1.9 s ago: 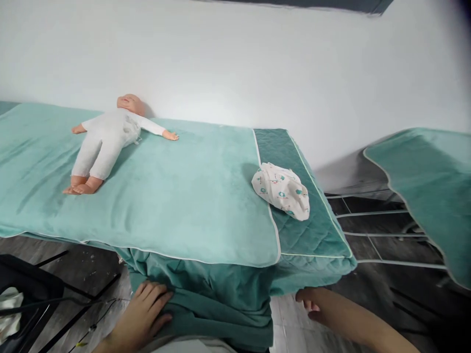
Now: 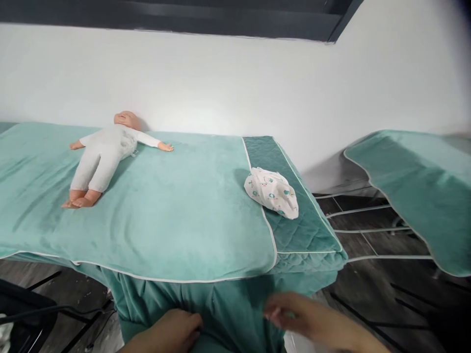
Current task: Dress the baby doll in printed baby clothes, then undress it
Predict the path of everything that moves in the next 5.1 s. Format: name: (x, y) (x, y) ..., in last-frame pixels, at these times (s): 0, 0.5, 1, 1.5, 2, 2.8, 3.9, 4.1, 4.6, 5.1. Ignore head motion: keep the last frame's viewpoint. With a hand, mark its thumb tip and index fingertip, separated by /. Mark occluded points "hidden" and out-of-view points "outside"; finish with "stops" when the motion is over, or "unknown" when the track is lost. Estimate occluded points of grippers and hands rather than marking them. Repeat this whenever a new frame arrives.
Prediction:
printed long-sleeved baby shirt: (272, 192) (257, 185) (198, 166) (202, 172) (206, 173) (205, 174) (197, 200) (198, 200) (206, 183) (183, 185)
printed baby pants: hidden hidden hidden hidden hidden hidden (205, 168) (209, 171) (228, 162) (245, 159)
left hand: (196, 334)/(201, 338) (213, 204)/(214, 209) (196, 170)/(191, 163) (199, 176)/(193, 164) (186, 174)/(178, 170) (181, 176)/(174, 178) (193, 174)/(189, 172) (195, 175)/(191, 172) (197, 173)/(199, 170) (159, 165)/(171, 164)
right hand: (273, 323)/(265, 325) (258, 183)/(264, 178) (205, 161)/(204, 157) (205, 172)/(206, 162) (231, 163)/(234, 165) (228, 161)/(223, 165) (202, 179)/(207, 157) (202, 176)/(205, 166) (223, 160)/(228, 157) (258, 150)/(257, 147)

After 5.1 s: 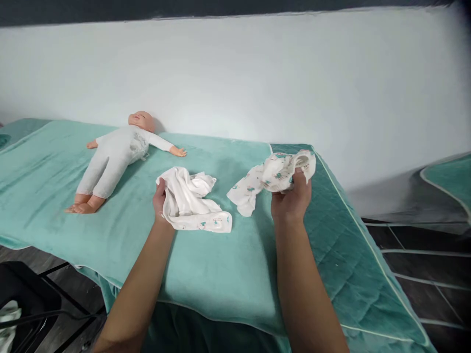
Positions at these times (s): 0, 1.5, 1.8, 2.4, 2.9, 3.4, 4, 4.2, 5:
printed long-sleeved baby shirt: (189, 201) (193, 203) (212, 227) (239, 219) (231, 218) (213, 226) (208, 209) (208, 199) (210, 187)
printed baby pants: (271, 176) (318, 244) (325, 248) stops
left hand: (163, 177)/(178, 174) (182, 171)/(182, 173) (254, 213)/(226, 208) (175, 173)/(190, 171) (155, 176)/(163, 175) (193, 202)/(202, 194) (191, 186)/(190, 171) (194, 178)/(190, 162) (199, 166)/(194, 154)
right hand: (292, 168)/(291, 163) (308, 236)/(317, 208) (265, 210)/(256, 151) (291, 184)/(270, 171) (338, 203)/(314, 194) (232, 206)/(225, 193) (220, 196)/(227, 178) (217, 184)/(225, 168) (221, 173)/(230, 161)

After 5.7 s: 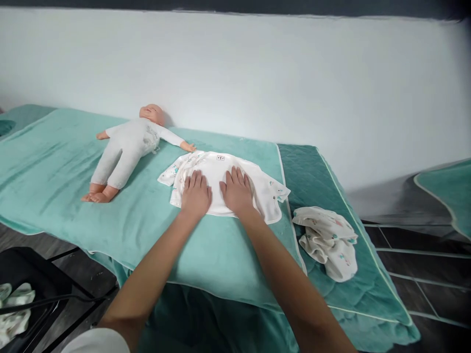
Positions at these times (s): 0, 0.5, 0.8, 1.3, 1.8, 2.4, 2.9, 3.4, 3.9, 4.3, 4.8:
left hand: (210, 185)/(204, 173) (184, 202)/(186, 199) (187, 205)/(192, 202) (182, 194)/(177, 186) (153, 169)/(160, 163) (184, 177)/(187, 170) (200, 211)/(201, 200) (198, 208)/(200, 209) (170, 199)/(165, 190) (189, 203)/(194, 201) (187, 203)/(193, 199)
right hand: (223, 181)/(228, 170) (228, 216)/(228, 201) (203, 188)/(210, 174) (204, 162)/(208, 158) (210, 165)/(212, 161) (215, 166)/(216, 162) unknown

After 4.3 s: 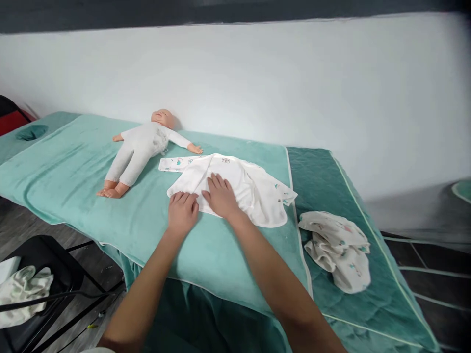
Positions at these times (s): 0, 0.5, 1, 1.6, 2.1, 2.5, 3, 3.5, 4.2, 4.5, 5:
left hand: (194, 201)/(198, 199) (192, 200)/(197, 197) (193, 200)/(199, 198) (278, 233)/(272, 211) (266, 217)/(273, 213) (263, 217)/(272, 215) (272, 233)/(263, 241) (238, 223)/(242, 221) (204, 158)/(203, 155) (203, 154)/(203, 151) (191, 208)/(193, 206)
right hand: (204, 191)/(207, 179) (260, 184)/(259, 178) (292, 178)/(297, 173) (267, 180)/(269, 177) (268, 183)/(268, 179) (268, 184)/(266, 179) (246, 190)/(244, 179) (244, 197)/(248, 183) (215, 193)/(220, 180) (203, 189)/(207, 177) (199, 210)/(205, 193)

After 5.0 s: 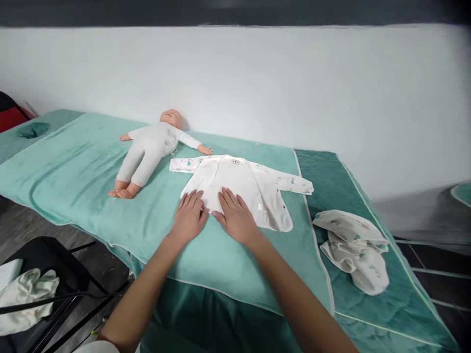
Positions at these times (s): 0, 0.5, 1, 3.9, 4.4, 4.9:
baby doll: (155, 142) (155, 142) (157, 144) (243, 176) stops
printed long-sleeved baby shirt: (234, 188) (234, 188) (234, 188) (234, 188) (234, 188) (197, 188)
left hand: (206, 209)/(206, 207) (164, 190)/(167, 183) (140, 149)/(145, 154) (216, 179)/(219, 182) (216, 179)/(218, 183) (217, 178)/(219, 178)
right hand: (214, 211)/(217, 193) (195, 218)/(198, 197) (173, 123)/(183, 126) unknown

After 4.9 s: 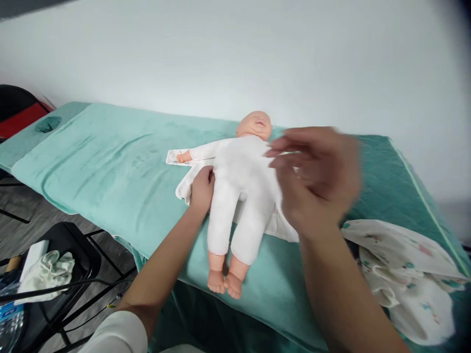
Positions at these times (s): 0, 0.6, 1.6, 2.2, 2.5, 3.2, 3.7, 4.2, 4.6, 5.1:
baby doll: (244, 172) (248, 171) (260, 176) (258, 175) (257, 177) (255, 172) (242, 171) stops
printed long-sleeved baby shirt: (193, 183) (192, 186) (213, 187) (214, 189) (215, 190) (212, 185) (218, 172) (226, 169) (221, 167) (224, 159)
left hand: (215, 173)/(218, 172) (212, 169)/(217, 167) (195, 154)/(192, 153) (205, 153)/(204, 157) (196, 155)/(196, 152) (210, 149)/(210, 152) (235, 129)/(232, 134) (235, 165)/(231, 164) (228, 204)/(230, 203) (242, 195)/(244, 175)
right hand: (266, 159)/(255, 137) (198, 156)/(201, 151) (202, 154)/(213, 152) (208, 153)/(211, 151) (209, 152)/(214, 145) (291, 154)/(290, 156) (268, 160)/(273, 150) (266, 163)/(269, 152) (265, 163)/(269, 153) (275, 161)/(274, 159)

